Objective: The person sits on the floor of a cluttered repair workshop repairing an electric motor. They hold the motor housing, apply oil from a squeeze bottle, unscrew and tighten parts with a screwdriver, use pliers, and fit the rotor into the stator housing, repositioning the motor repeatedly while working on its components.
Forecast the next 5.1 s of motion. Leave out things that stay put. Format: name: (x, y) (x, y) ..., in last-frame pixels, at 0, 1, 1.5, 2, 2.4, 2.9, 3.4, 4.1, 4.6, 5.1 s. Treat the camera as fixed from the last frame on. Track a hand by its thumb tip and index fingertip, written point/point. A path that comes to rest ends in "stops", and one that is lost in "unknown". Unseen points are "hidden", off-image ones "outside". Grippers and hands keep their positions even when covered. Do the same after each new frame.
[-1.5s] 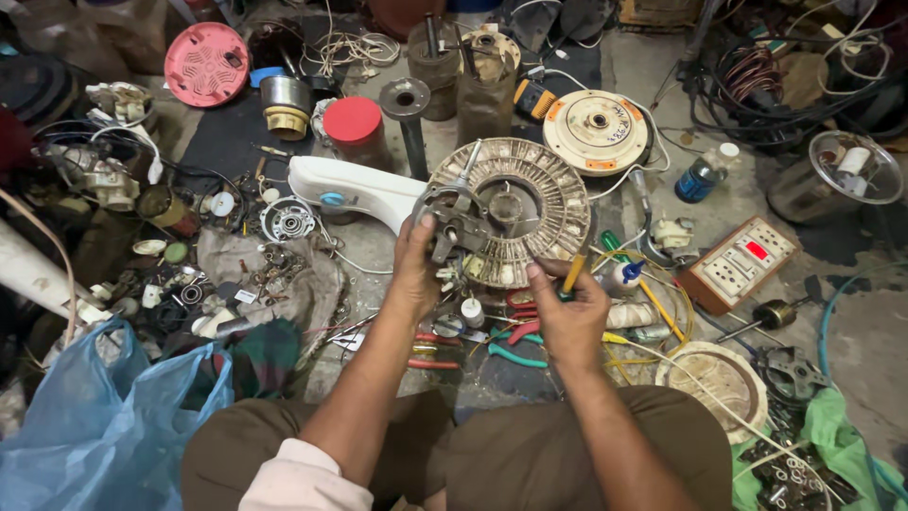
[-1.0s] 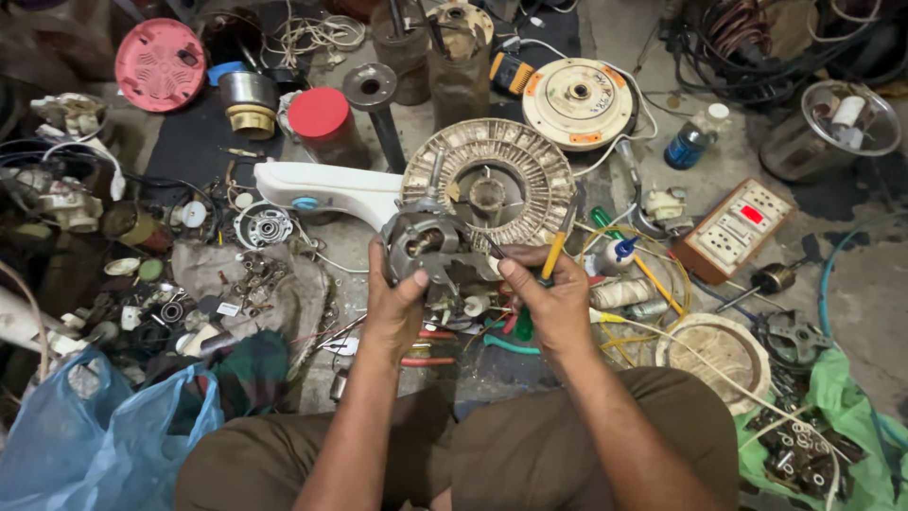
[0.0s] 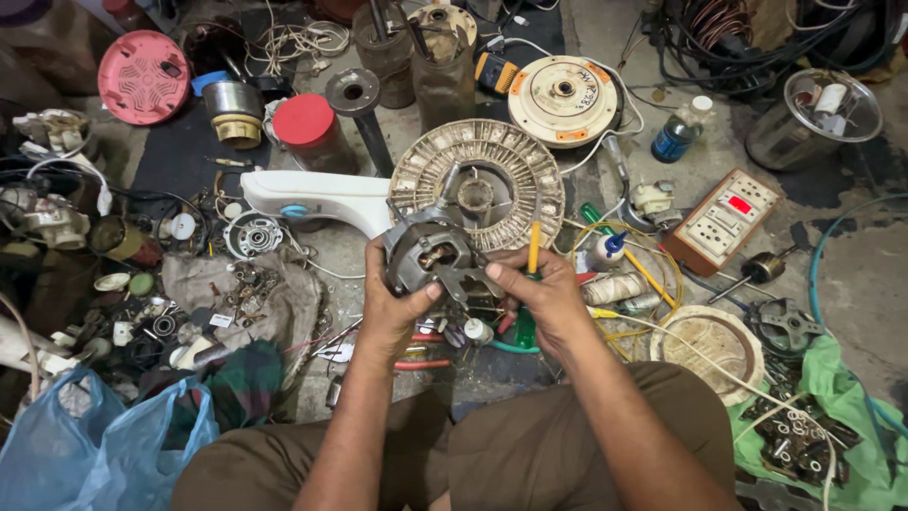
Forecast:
grey metal electric motor: (437, 263) (455, 253) (454, 247) (453, 247) (452, 245) (452, 246) (454, 244) (457, 240) stops
green and yellow screwdriver: (532, 267) (523, 250) (537, 238) (549, 296) (549, 290) (550, 282) (551, 282) (550, 272) (556, 264) (547, 273)
left hand: (438, 289)/(402, 233) (462, 296)/(426, 216) (464, 284)/(410, 220) (467, 284)/(414, 216) (467, 284)/(414, 217) (468, 281)/(417, 215) (469, 282)/(418, 213) (470, 277)/(419, 210) (464, 273)/(433, 187) (464, 278)/(430, 190)
right hand: (496, 268)/(501, 267) (496, 249)/(500, 250) (521, 238)/(530, 226) (560, 323)/(567, 297) (563, 317)/(568, 293) (561, 295)/(571, 290) (558, 279)/(577, 303) (546, 293)/(580, 275) (562, 267)/(581, 280) (548, 284)/(578, 279)

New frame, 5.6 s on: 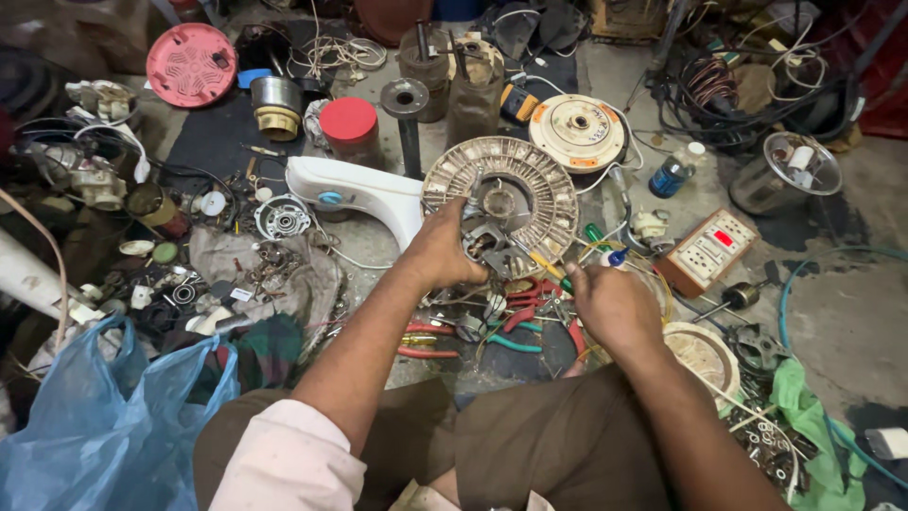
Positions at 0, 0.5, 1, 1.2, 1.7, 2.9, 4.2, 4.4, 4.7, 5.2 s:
right hand: (568, 269)/(591, 287) (551, 287)/(586, 274) (546, 284)/(583, 274) (563, 266)/(583, 288) (553, 284)/(585, 276) (549, 287)/(588, 272) (556, 279)/(580, 271) (549, 284)/(583, 267) (546, 293)/(583, 274) (564, 266)/(579, 283)

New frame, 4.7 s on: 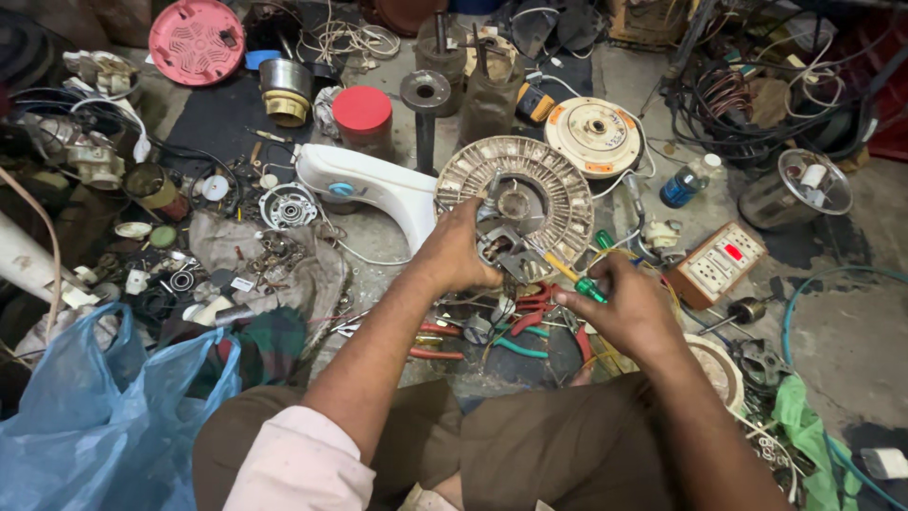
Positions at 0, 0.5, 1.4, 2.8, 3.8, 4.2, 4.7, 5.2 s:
green and yellow screwdriver: (573, 277) (575, 279) (573, 274) (569, 289) (571, 287) (572, 284) (563, 297) (567, 292)
right hand: (562, 302)/(600, 285) (582, 275)/(595, 293) (574, 280)/(598, 284) (564, 302)/(576, 289) (571, 302)/(584, 284) (576, 304)/(582, 282) (570, 293)/(560, 313) (562, 301)/(568, 297)

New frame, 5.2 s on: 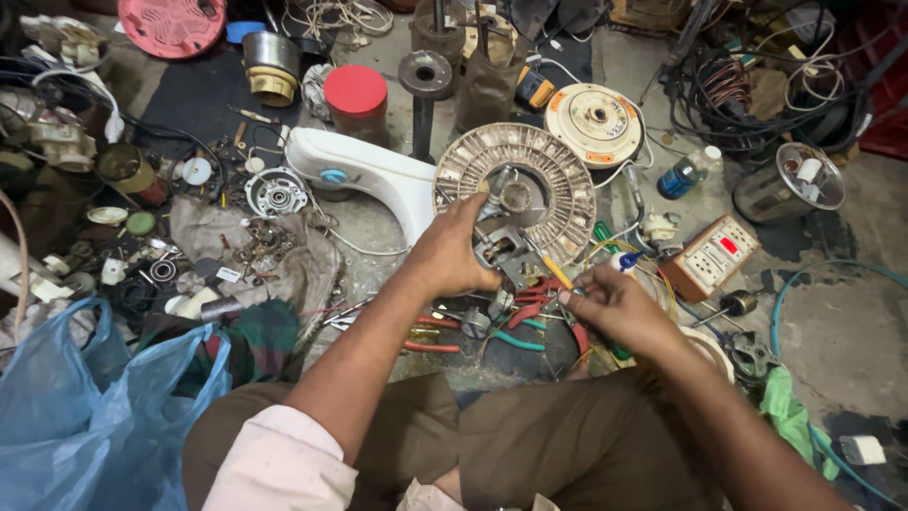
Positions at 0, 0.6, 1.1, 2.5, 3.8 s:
right hand: (564, 296)/(570, 291) (576, 283)/(563, 298) (570, 279)/(555, 301) (583, 298)/(575, 273) (582, 282)/(561, 272)

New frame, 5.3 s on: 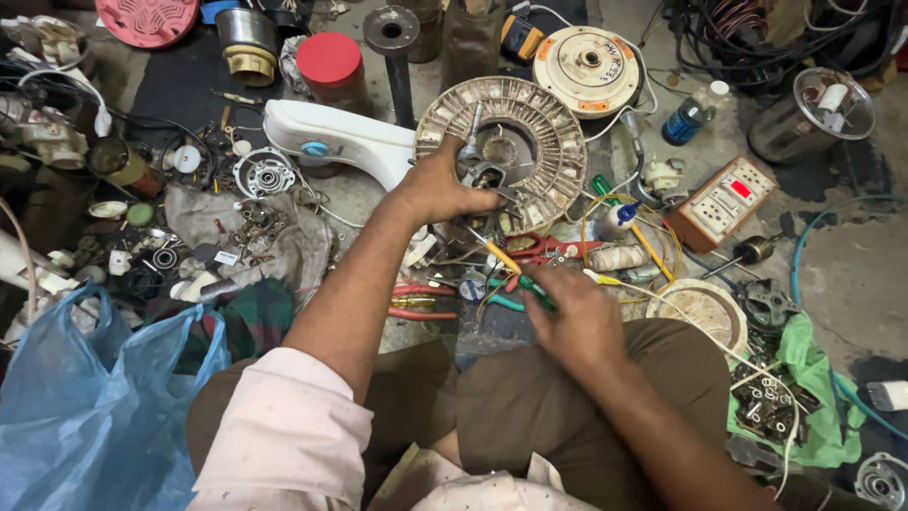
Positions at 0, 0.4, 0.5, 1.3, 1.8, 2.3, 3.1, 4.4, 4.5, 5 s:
grey metal electric motor: (478, 185) (478, 185) (478, 184) (480, 182) (481, 188) (485, 188) (489, 181) (488, 179) (482, 176) (455, 169)
green and yellow screwdriver: (516, 271) (513, 271) (513, 272) (517, 263) (523, 262) (498, 340) (464, 431) stops
left hand: (497, 206)/(455, 140) (496, 207)/(456, 142) (494, 204)/(455, 139) (496, 206)/(454, 137) (497, 210)/(458, 141) (502, 211)/(459, 144) (411, 149)/(423, 144) (517, 198)/(457, 159) (508, 197)/(435, 162) (497, 186)/(423, 150)
right hand: (526, 299)/(528, 266) (528, 301)/(520, 272) (527, 301)/(519, 273) (544, 294)/(524, 262) (539, 278)/(526, 238) (509, 339)/(504, 352) (494, 221)/(521, 168) (499, 231)/(522, 174) (497, 232)/(523, 179) (473, 389)/(471, 349)

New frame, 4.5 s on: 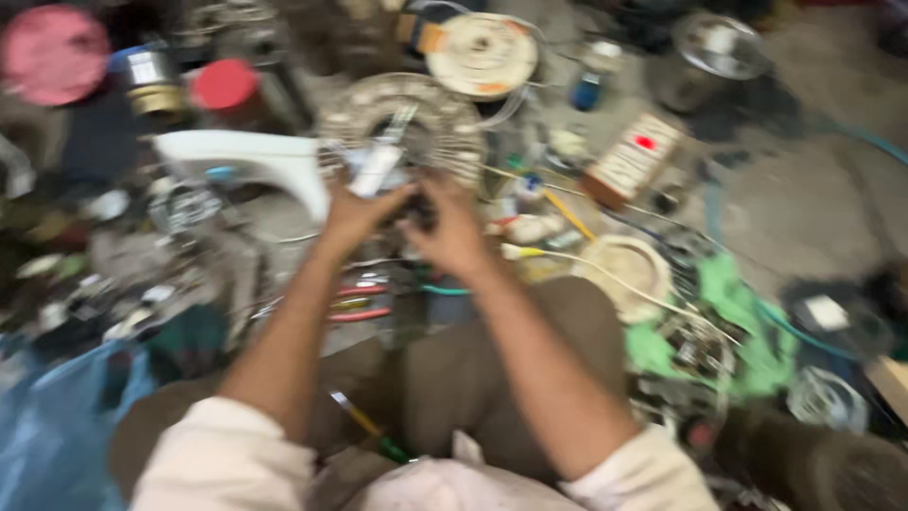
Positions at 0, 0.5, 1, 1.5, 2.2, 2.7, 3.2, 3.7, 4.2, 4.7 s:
grey metal electric motor: (380, 170) (357, 168) (386, 168) (407, 157) (401, 156) (399, 156) (391, 163) (398, 162) (397, 163) (410, 174)
red-handled combination pliers: (345, 304) (345, 304) (345, 304) (345, 304) (350, 299) (358, 276) (402, 295) (463, 320) (562, 356) (468, 161)
left hand: (409, 186)/(344, 165) (396, 177)/(327, 155) (401, 197)/(354, 161) (396, 181)/(376, 172) (411, 175)/(372, 163) (401, 167)/(353, 149) (344, 155)/(335, 159) (423, 193)/(362, 158) (411, 186)/(353, 160) (422, 203)/(378, 166)
right hand: (401, 221)/(414, 166) (399, 376)/(394, 338) (434, 363)/(430, 337) (363, 318)/(363, 302) (359, 312)/(359, 273) (362, 313)/(373, 266) (402, 315)/(398, 301) (485, 293)/(469, 302) (565, 378)/(543, 345) (442, 172)/(466, 129)

